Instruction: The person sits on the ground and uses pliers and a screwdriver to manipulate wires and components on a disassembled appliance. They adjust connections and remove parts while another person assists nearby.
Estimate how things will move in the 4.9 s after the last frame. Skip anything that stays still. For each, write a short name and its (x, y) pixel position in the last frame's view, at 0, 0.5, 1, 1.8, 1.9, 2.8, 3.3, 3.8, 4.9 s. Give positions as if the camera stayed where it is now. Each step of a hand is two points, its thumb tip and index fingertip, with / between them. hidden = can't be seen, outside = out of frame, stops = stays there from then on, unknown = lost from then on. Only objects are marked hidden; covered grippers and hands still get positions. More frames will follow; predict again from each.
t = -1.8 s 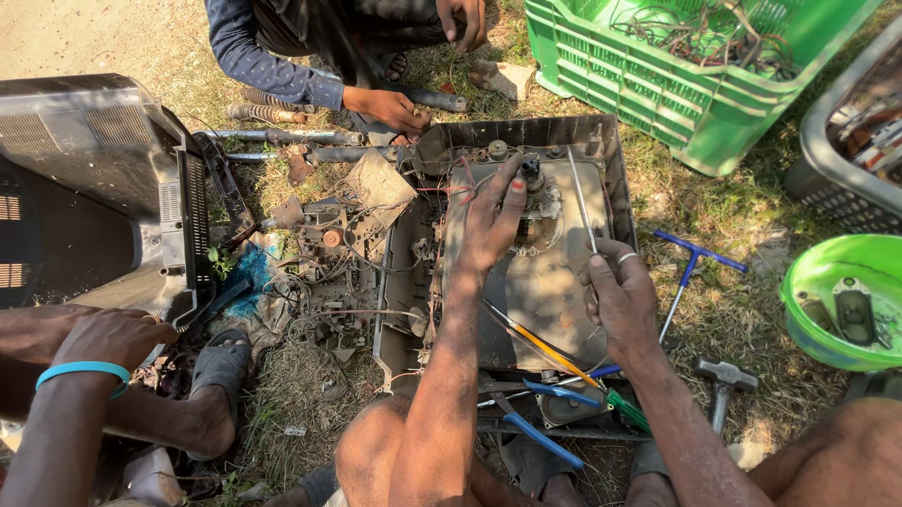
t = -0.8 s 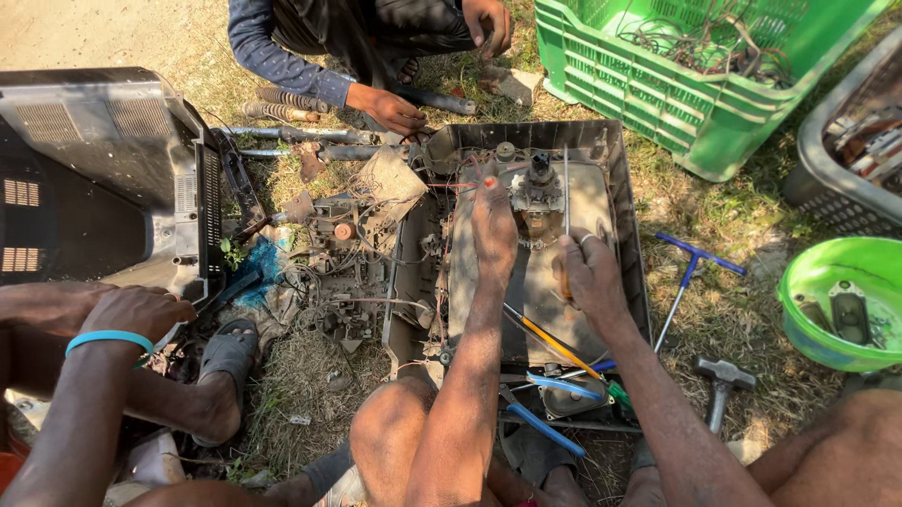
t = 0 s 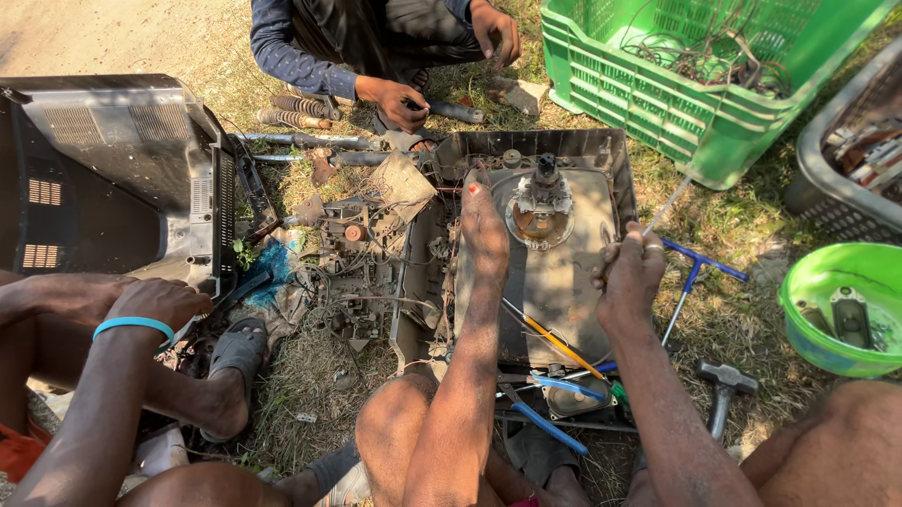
long screwdriver with orange handle: (650, 228) (561, 203) (609, 222) (604, 244) (604, 235) (592, 145) (597, 152) (579, 158) (573, 153)
left hand: (476, 188)/(476, 170) (483, 189)/(476, 178) (570, 175)/(538, 161) (564, 197)/(565, 172) (566, 198)/(566, 168) (524, 178)/(523, 168) (532, 180)/(526, 155) (545, 189)/(536, 155) (520, 181)/(519, 174)
right hand: (622, 238)/(616, 227) (581, 248)/(582, 230) (592, 258)/(590, 250) (594, 270)/(588, 266) (593, 248)/(589, 255) (563, 177)/(566, 175) (562, 183)/(563, 181) (562, 171)/(560, 189) (560, 166)/(562, 185)

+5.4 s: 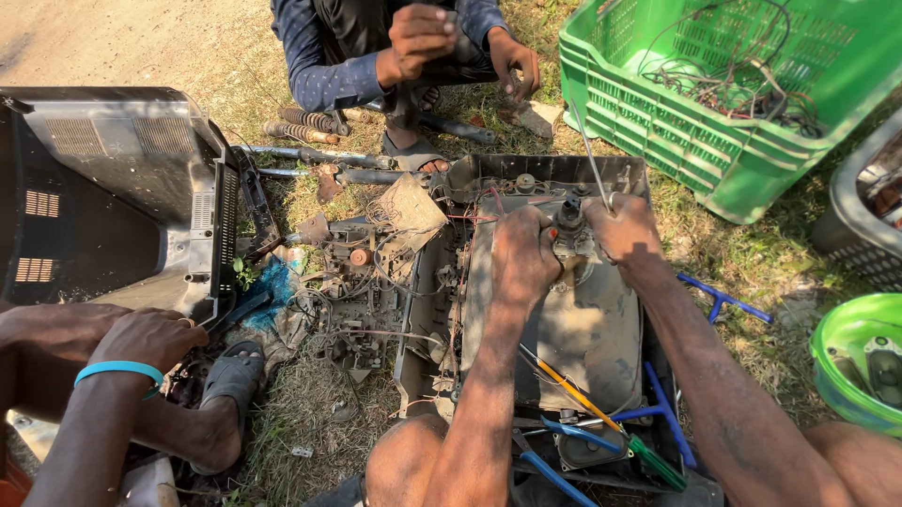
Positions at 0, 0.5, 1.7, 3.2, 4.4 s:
long screwdriver with orange handle: (599, 183) (605, 182) (622, 248) (603, 222) (601, 227)
left hand: (544, 230)/(542, 222) (543, 224)/(542, 221) (586, 245)/(567, 206) (570, 250)/(565, 206) (546, 206)/(545, 216)
right hand: (588, 210)/(590, 222) (591, 208)/(589, 219) (619, 266)/(611, 244) (589, 247)/(585, 229) (586, 241)/(584, 247)

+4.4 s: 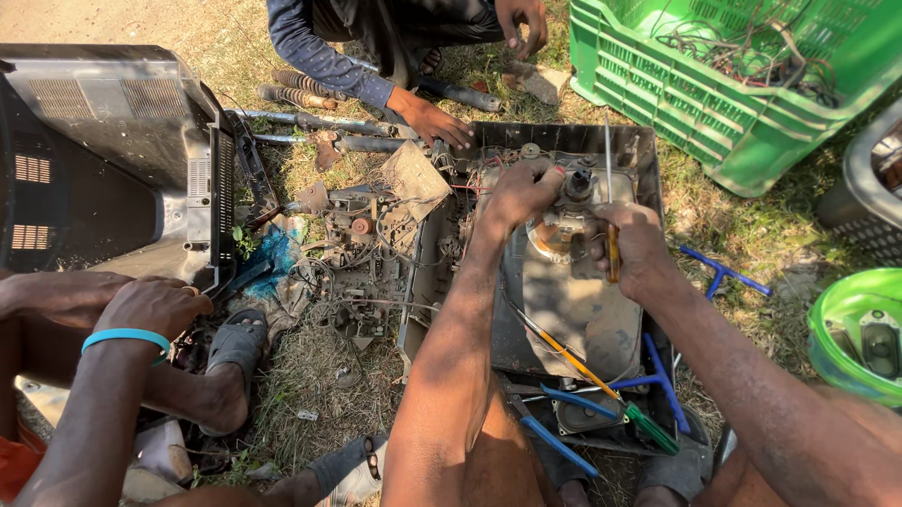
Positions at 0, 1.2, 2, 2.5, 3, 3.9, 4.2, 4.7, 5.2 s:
long screwdriver with orange handle: (610, 197) (608, 189) (606, 178) (607, 179) (608, 180) (605, 166) (611, 180) (616, 161) (614, 161)
copper and white plastic deflection yoke: (567, 225) (568, 225) (567, 226) (566, 227) (566, 227) (577, 221) (578, 223) (578, 222) (587, 227)
left hand: (554, 175)/(553, 186) (554, 182)/(552, 186) (550, 186)/(554, 182) (552, 186)/(555, 174) (552, 183)/(553, 171) (563, 205)/(569, 173) (560, 209)/(559, 180) (584, 214)/(556, 193) (579, 214)/(570, 197)
right hand: (595, 211)/(592, 217) (595, 199)/(595, 217) (595, 198)/(592, 219) (595, 196)/(595, 219) (596, 191)/(590, 214) (599, 197)/(590, 176) (596, 200)/(598, 177) (595, 191)/(598, 171) (596, 189)/(598, 170)

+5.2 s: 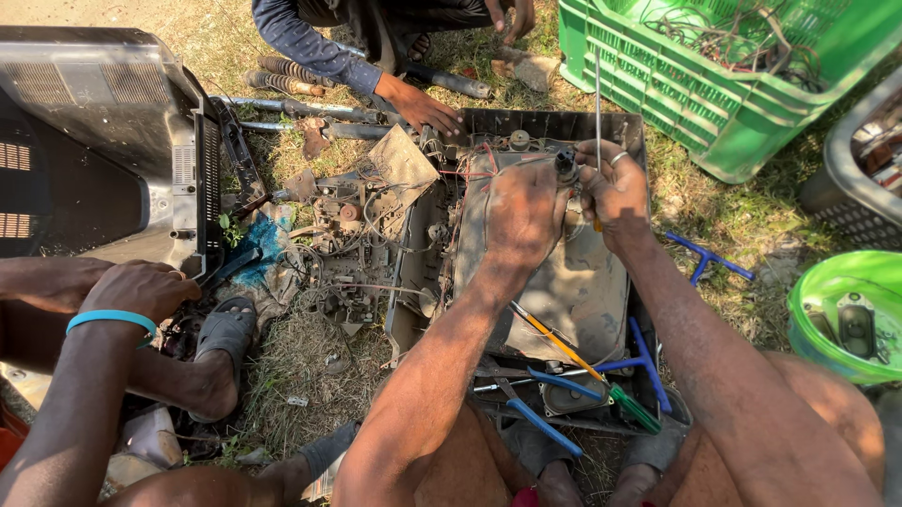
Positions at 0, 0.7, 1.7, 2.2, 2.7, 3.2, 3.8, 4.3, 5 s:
long screwdriver with orange handle: (598, 141) (592, 158) (612, 168) (606, 170) (604, 162) (589, 165) (583, 154) (587, 158) (626, 220)
copper and white plastic deflection yoke: (571, 206) (572, 212) (555, 218) (554, 217) (554, 216) (557, 216) (558, 213) (559, 213) (552, 221)
left hand: (562, 192)/(553, 175) (562, 210)/(551, 188) (567, 205)/(570, 145) (570, 201)/(559, 146) (543, 186)/(540, 170) (538, 177)/(535, 178) (533, 187)/(531, 189) (537, 181)/(542, 175) (569, 211)/(543, 166)
right hand: (580, 169)/(582, 150) (581, 175)/(576, 175) (581, 193)/(581, 173) (575, 192)/(578, 172) (586, 169)/(586, 189) (582, 166)/(581, 198) (578, 158)/(577, 188) (580, 161)/(578, 192) (626, 242)/(617, 226)

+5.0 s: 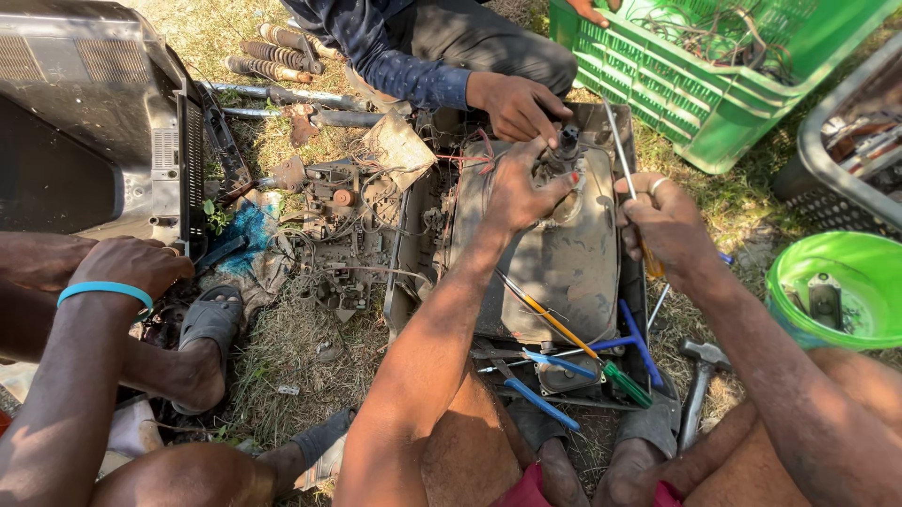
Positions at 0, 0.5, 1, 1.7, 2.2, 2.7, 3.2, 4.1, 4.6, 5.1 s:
long screwdriver with orange handle: (630, 186) (647, 241) (643, 234) (641, 201) (648, 191) (668, 175) (635, 154) (592, 114) (562, 129) (576, 130)
left hand: (575, 178)/(550, 136) (577, 175)/(568, 124) (576, 180)/(564, 121) (555, 143)/(563, 118) (554, 123)/(562, 135) (561, 120)/(569, 133) (569, 118)/(563, 136) (569, 164)/(552, 136) (565, 164)/(555, 137) (554, 163)/(555, 136)
right hand: (630, 206)/(620, 193) (651, 253)/(636, 236) (649, 245)/(631, 233) (640, 217)/(628, 208) (651, 204)/(637, 196) (672, 188)/(655, 181) (637, 165)/(624, 161) (593, 142)/(582, 120) (579, 162)/(569, 126) (576, 169)/(579, 131)

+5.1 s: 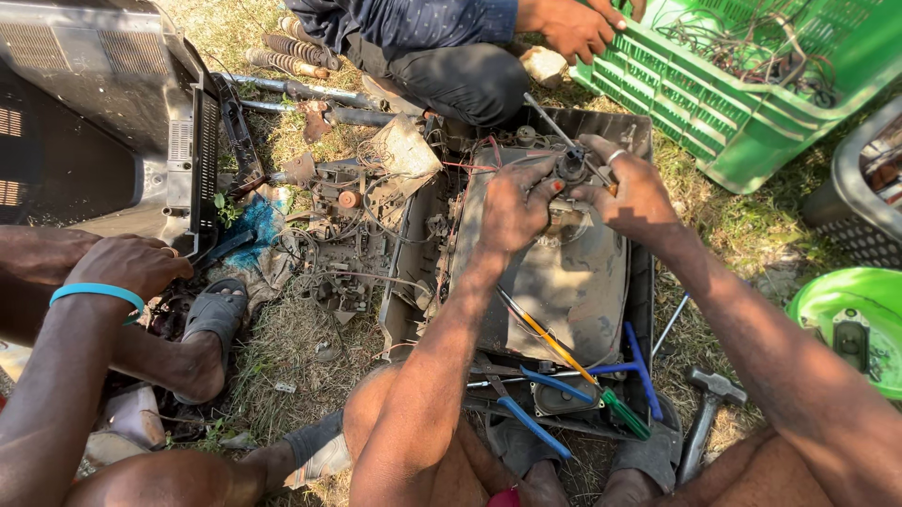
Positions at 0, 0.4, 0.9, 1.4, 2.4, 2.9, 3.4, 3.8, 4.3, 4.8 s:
long screwdriver with orange handle: (578, 152) (577, 151) (599, 152) (602, 164) (594, 156) (593, 151) (591, 144) (589, 139) (592, 145) (584, 80)
copper and white plastic deflection yoke: (567, 210) (565, 210) (564, 206) (565, 207) (565, 208) (567, 207) (569, 207) (569, 206) (569, 207) (559, 186)
left hand: (553, 186)/(555, 158) (542, 180)/(549, 171) (542, 171)/(538, 169) (543, 158)/(544, 161) (543, 161)/(548, 164) (546, 163)/(546, 171) (548, 166)/(548, 171) (548, 162)/(547, 176) (548, 166)/(550, 174) (556, 186)/(552, 191)
right hand: (576, 194)/(582, 152) (599, 179)/(595, 157) (589, 180)/(595, 175) (591, 154)/(597, 183) (587, 155)/(586, 194) (588, 156)/(587, 193) (588, 146)/(588, 186) (585, 147)/(590, 184) (587, 148)/(589, 183) (580, 91)/(584, 125)

